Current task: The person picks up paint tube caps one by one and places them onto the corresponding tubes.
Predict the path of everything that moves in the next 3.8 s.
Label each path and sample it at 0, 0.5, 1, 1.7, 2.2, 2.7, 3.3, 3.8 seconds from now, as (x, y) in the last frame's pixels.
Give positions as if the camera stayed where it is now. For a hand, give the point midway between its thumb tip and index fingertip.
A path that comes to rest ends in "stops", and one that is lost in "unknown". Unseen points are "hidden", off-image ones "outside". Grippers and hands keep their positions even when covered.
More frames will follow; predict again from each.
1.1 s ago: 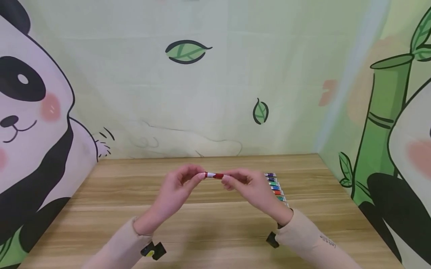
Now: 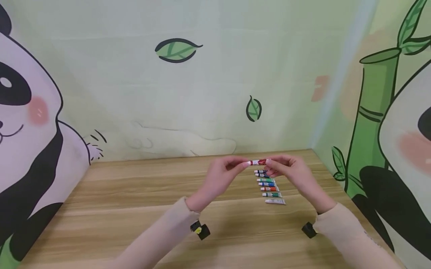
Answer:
red paint tube with white cap: (258, 162) (280, 167) (278, 190) (277, 207) stops
left hand: (245, 161) (266, 166) (263, 187) (261, 203) stops
right hand: (259, 159) (280, 163) (278, 184) (278, 201) stops

